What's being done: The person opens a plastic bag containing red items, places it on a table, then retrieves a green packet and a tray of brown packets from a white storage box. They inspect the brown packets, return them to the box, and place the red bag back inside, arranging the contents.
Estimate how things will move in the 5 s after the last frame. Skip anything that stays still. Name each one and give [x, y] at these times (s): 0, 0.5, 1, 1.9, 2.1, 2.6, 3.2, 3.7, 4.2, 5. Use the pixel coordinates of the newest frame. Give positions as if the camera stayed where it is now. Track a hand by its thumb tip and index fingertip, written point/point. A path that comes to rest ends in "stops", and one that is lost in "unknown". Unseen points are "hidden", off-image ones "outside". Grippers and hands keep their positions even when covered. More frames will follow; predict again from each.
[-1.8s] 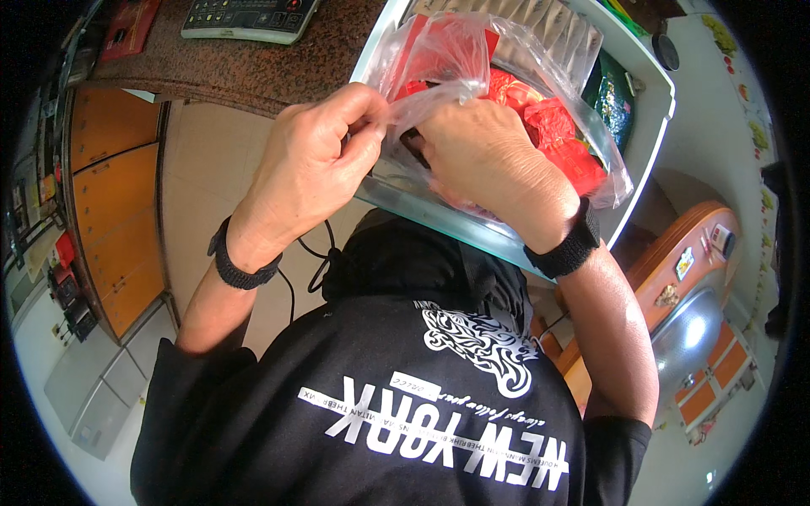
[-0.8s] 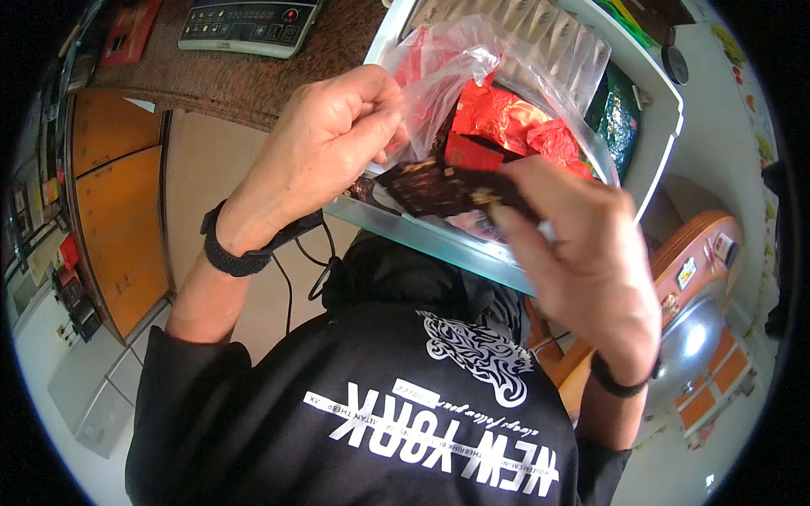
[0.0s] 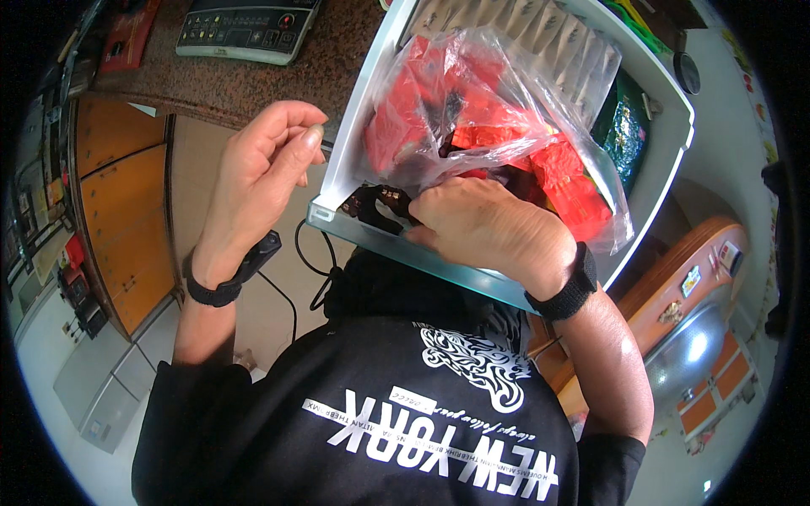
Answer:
small dark brown packet: [386, 206] [394, 201] [342, 126] [371, 217] [368, 213] [372, 216] [371, 214] [376, 217] [379, 224] [385, 217]
left hand: [314, 132]/[324, 122] [361, 214]/[383, 169] [335, 186]/[332, 114] [382, 156]/[407, 137] [388, 146]/[398, 132] [347, 136]/[350, 111] [344, 194]/[344, 178] [357, 204]/[351, 195] [353, 211]/[350, 203] [350, 201]/[348, 199]
right hand: [428, 227]/[430, 228] [442, 224]/[435, 203] [384, 255]/[399, 142] [443, 233]/[443, 226] [445, 238]/[444, 231] [440, 218]/[438, 210] [476, 238]/[473, 231] [443, 238]/[438, 232] [456, 232]/[452, 225] [439, 249]/[447, 235]

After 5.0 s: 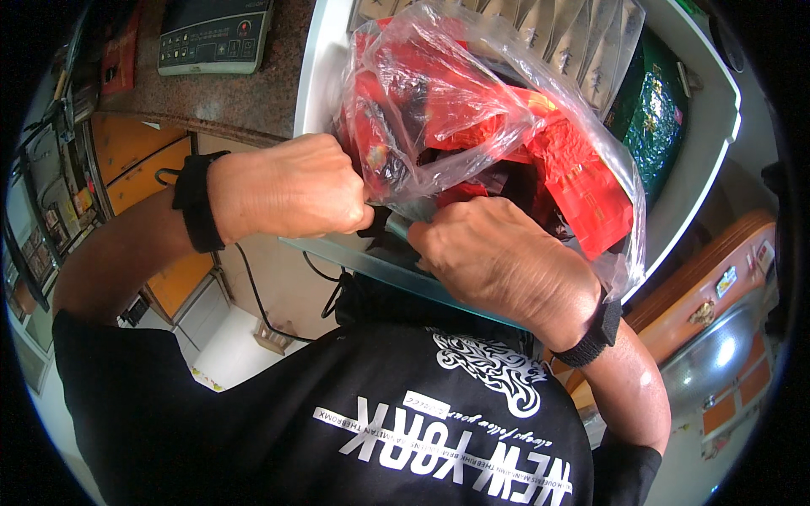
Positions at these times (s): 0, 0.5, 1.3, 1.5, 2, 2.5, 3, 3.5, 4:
clear plastic bag of red packets: [487, 139] [481, 136] [477, 129] [477, 122] [475, 124] [476, 122] [457, 136] [437, 188] [491, 183]
small dark brown packet: [375, 223] [366, 226] [341, 212] [341, 207] [334, 212] [334, 212] [334, 212] hidden hidden
left hand: [334, 209]/[332, 207] [337, 206]/[334, 203] [276, 193]/[269, 193] [291, 216]/[278, 222] [296, 221]/[283, 223] [288, 211]/[288, 216] [282, 216]/[287, 214] [271, 162]/[248, 117] [410, 147]/[399, 133]
right hand: [428, 260]/[438, 243] [405, 255]/[415, 239] [389, 231]/[395, 225] [376, 222]/[392, 214] [382, 219]/[385, 210] [386, 202]/[394, 191] [413, 208]/[408, 182] [604, 271]/[668, 205] [654, 268]/[674, 233]

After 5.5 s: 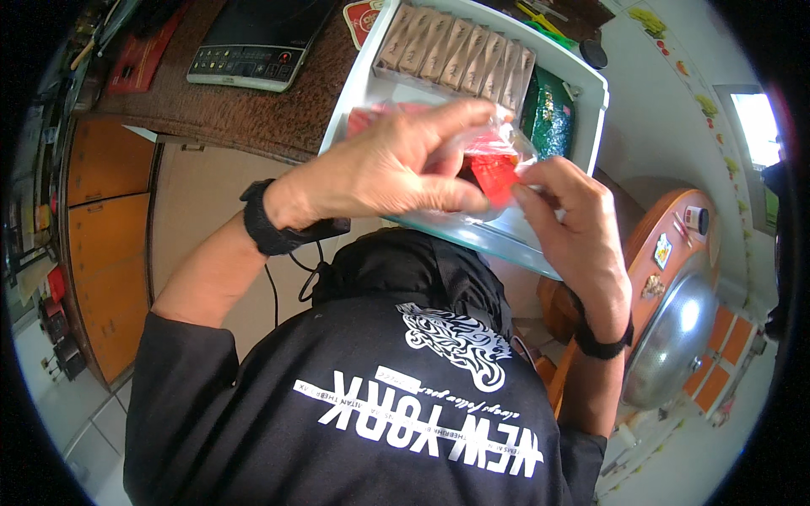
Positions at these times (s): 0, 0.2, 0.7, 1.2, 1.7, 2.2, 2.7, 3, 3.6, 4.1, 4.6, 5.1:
clear plastic bag of red packets: [456, 158] [431, 136] [429, 143] [440, 152] [440, 167] [436, 165] [429, 150] stops
left hand: [472, 209]/[493, 123] [487, 217]/[515, 149] [479, 188]/[482, 181] [465, 164]/[469, 170] [442, 146]/[445, 139] [423, 144]/[419, 144] [387, 161]/[385, 158] [420, 151]/[422, 140] [420, 150]/[428, 135] [389, 138]/[377, 136] [377, 149]/[365, 144] [373, 135]/[385, 121]
right hand: [521, 192]/[530, 190] [487, 190]/[490, 186] [497, 197]/[493, 158] [454, 212]/[457, 199] [470, 133]/[457, 128] [454, 131]/[447, 130] [492, 127]/[493, 119] [459, 122]/[459, 108] [448, 142]/[456, 137] [492, 160]/[490, 148] [487, 163]/[493, 167] [489, 166]/[491, 164]

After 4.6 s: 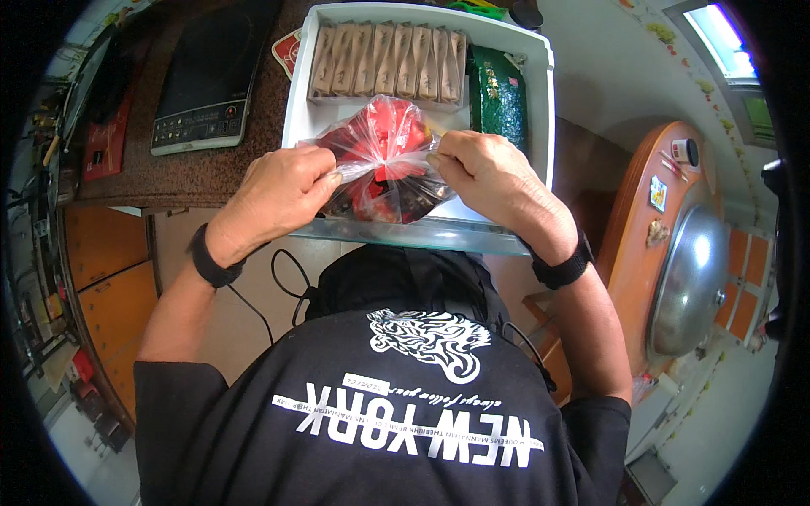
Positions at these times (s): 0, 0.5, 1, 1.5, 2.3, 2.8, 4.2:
clear plastic bag of red packets: [382, 162] [385, 165] [394, 162] [385, 154] [396, 159] [406, 156] [406, 156]
left hand: [332, 179]/[321, 178] [327, 166]/[334, 150] [369, 170]/[373, 159] [335, 143]/[343, 137] [333, 175]/[337, 159] [360, 230]/[359, 199] [336, 213]/[323, 170]
right hand: [441, 162]/[450, 164] [447, 163]/[450, 160] [426, 147]/[435, 124] [430, 193]/[436, 147] [626, 282]/[635, 266] [646, 383]/[661, 387] [623, 398]/[625, 396]

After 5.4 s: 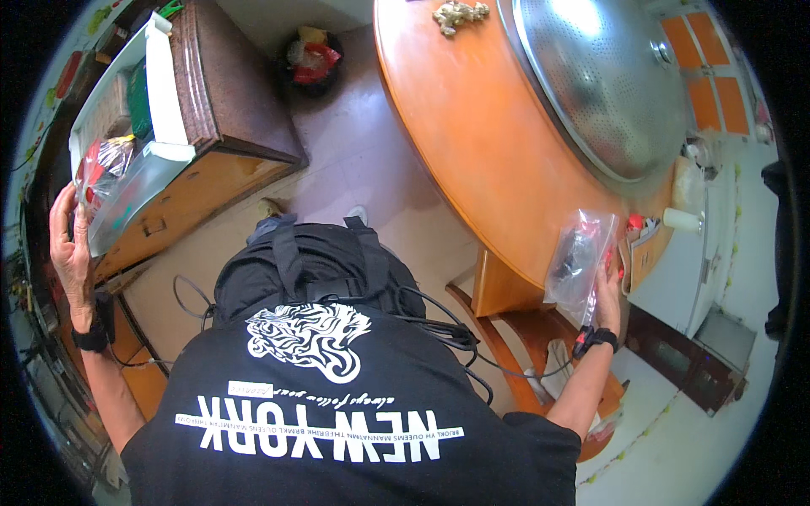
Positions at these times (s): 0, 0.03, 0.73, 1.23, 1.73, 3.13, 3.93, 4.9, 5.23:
green foil tea packet: [138, 101] [138, 101] [138, 101] [138, 101] [138, 101] [138, 101] [164, 89] [50, 144] [42, 209]
clear zip bag with dark and red contents: [582, 262] [582, 261] [586, 259] [595, 259] [577, 262] [565, 127] [455, 175] [97, 88] [83, 92]
left hand: [81, 215]/[74, 190] [79, 209]/[73, 182] [108, 207]/[109, 183] [94, 197]/[92, 189] [89, 209]/[93, 197] [138, 94]/[127, 104] [174, 78]/[147, 74] [35, 145]/[44, 122] [30, 218]/[35, 186]
right hand: [598, 263]/[616, 253] [599, 265]/[616, 257] [588, 281]/[585, 276] [592, 282]/[590, 278] [575, 288]/[572, 287] [590, 197]/[565, 162] [501, 228]/[497, 190] [173, 50]/[195, 38] [128, 57]/[160, 32]

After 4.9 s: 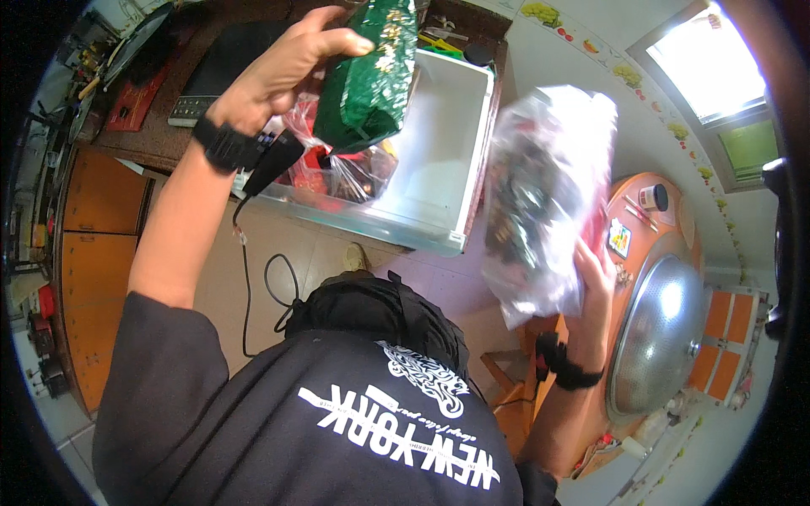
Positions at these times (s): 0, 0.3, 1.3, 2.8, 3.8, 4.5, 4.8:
green foil tea packet: [370, 70] [275, 105] [277, 129] [277, 128] [276, 126] [275, 130] [275, 133]
clear zip bag with dark and red contents: [547, 202] [472, 108] [443, 109] [439, 112] [432, 78] [438, 116] [440, 114]
left hand: [368, 45]/[356, 18] [263, 98]/[271, 57] [264, 135]/[275, 105] [262, 122]/[274, 106] stops
right hand: [578, 247]/[570, 228] [500, 128]/[515, 129] [454, 131]/[498, 110] [460, 129]/[485, 111] [387, 100]/[397, 73] [418, 131]/[438, 85] [427, 165]/[428, 105]

